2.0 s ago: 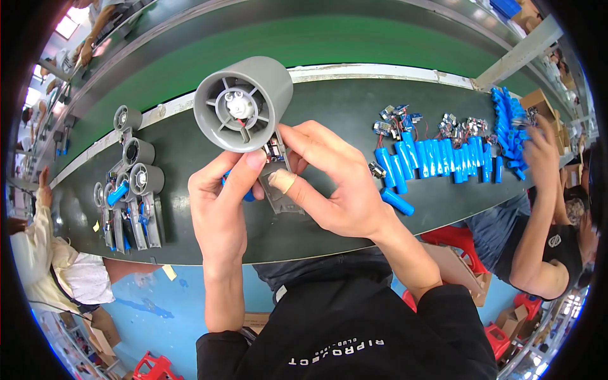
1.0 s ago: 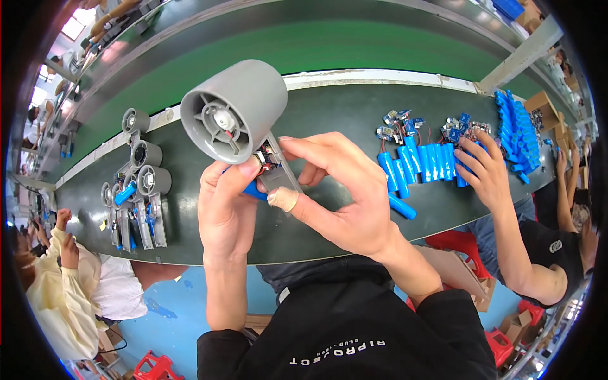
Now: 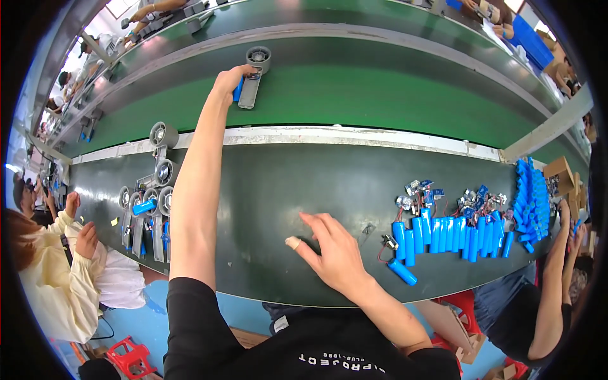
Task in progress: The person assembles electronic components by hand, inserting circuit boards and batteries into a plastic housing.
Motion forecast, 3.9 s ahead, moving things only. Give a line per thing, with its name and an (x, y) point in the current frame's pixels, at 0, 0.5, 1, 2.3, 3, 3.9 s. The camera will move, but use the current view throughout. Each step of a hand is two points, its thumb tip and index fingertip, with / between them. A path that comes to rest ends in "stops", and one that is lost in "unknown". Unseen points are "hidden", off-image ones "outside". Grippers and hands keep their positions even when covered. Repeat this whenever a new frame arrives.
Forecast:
gray fan housing with wired circuit board and blue battery: (255, 72) (241, 73) (202, 108) stops
gray fan housing with wired circuit board and blue battery: (166, 211) (166, 211) (166, 211) (342, 225) (311, 229) (323, 231)
left hand: (254, 68)/(252, 74) (235, 69)/(222, 80) (167, 190)/(157, 175) (307, 256)/(310, 236) (296, 241)/(295, 223) (298, 252)/(300, 243)
right hand: (292, 242)/(304, 214) (294, 239)/(303, 214) (301, 234)/(306, 213) (351, 201)/(358, 181) (322, 209)/(340, 193) (321, 252)/(317, 242)

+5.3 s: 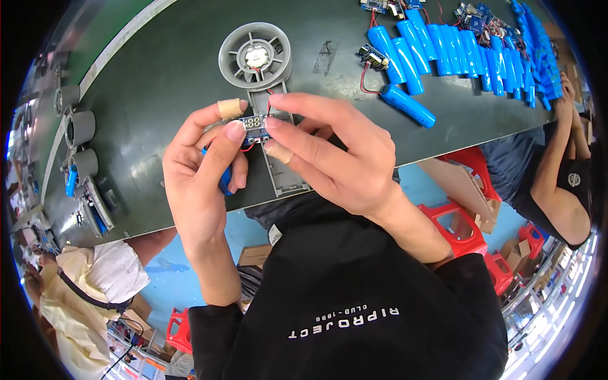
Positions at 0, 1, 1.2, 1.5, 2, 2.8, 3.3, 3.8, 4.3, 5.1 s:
gray fan housing with wired circuit board and blue battery: (262, 90) (273, 93) (274, 94) (278, 93) (280, 93) (284, 93) (282, 94) (275, 96) (267, 96) (260, 94)
left hand: (235, 126)/(241, 106) (260, 139)/(244, 105) (265, 142)/(245, 112) (285, 156)/(246, 107) (284, 155)/(259, 112) (286, 156)/(260, 111) (287, 157)/(262, 112) (274, 144)/(259, 113) (271, 111)/(270, 130) (268, 114)/(271, 119)
right hand: (278, 145)/(276, 121) (294, 142)/(288, 113) (298, 141)/(294, 106) (309, 124)/(300, 97) (310, 136)/(296, 107) (304, 132)/(297, 103) (300, 128)/(296, 102) (300, 124)/(288, 101) (306, 114)/(300, 97) (282, 108)/(281, 103)

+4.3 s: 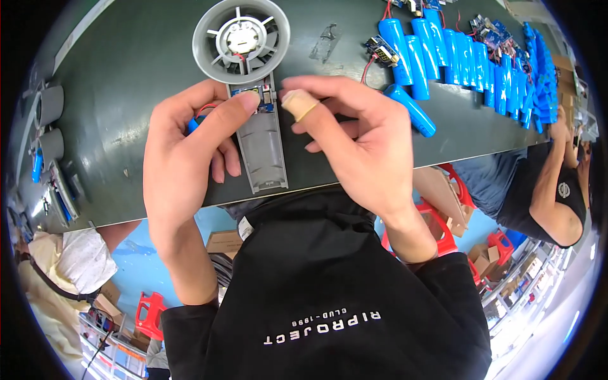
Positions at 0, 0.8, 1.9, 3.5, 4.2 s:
gray fan housing with wired circuit board and blue battery: (249, 80) (241, 76) (183, 125) (259, 11) hidden
left hand: (252, 98)/(248, 120) (247, 101)/(251, 107) (196, 163)/(222, 142) (269, 149)/(249, 83) outside
right hand: (293, 105)/(288, 84) (265, 96)/(264, 89) (255, 175)/(259, 137) (278, 67)/(278, 37) outside

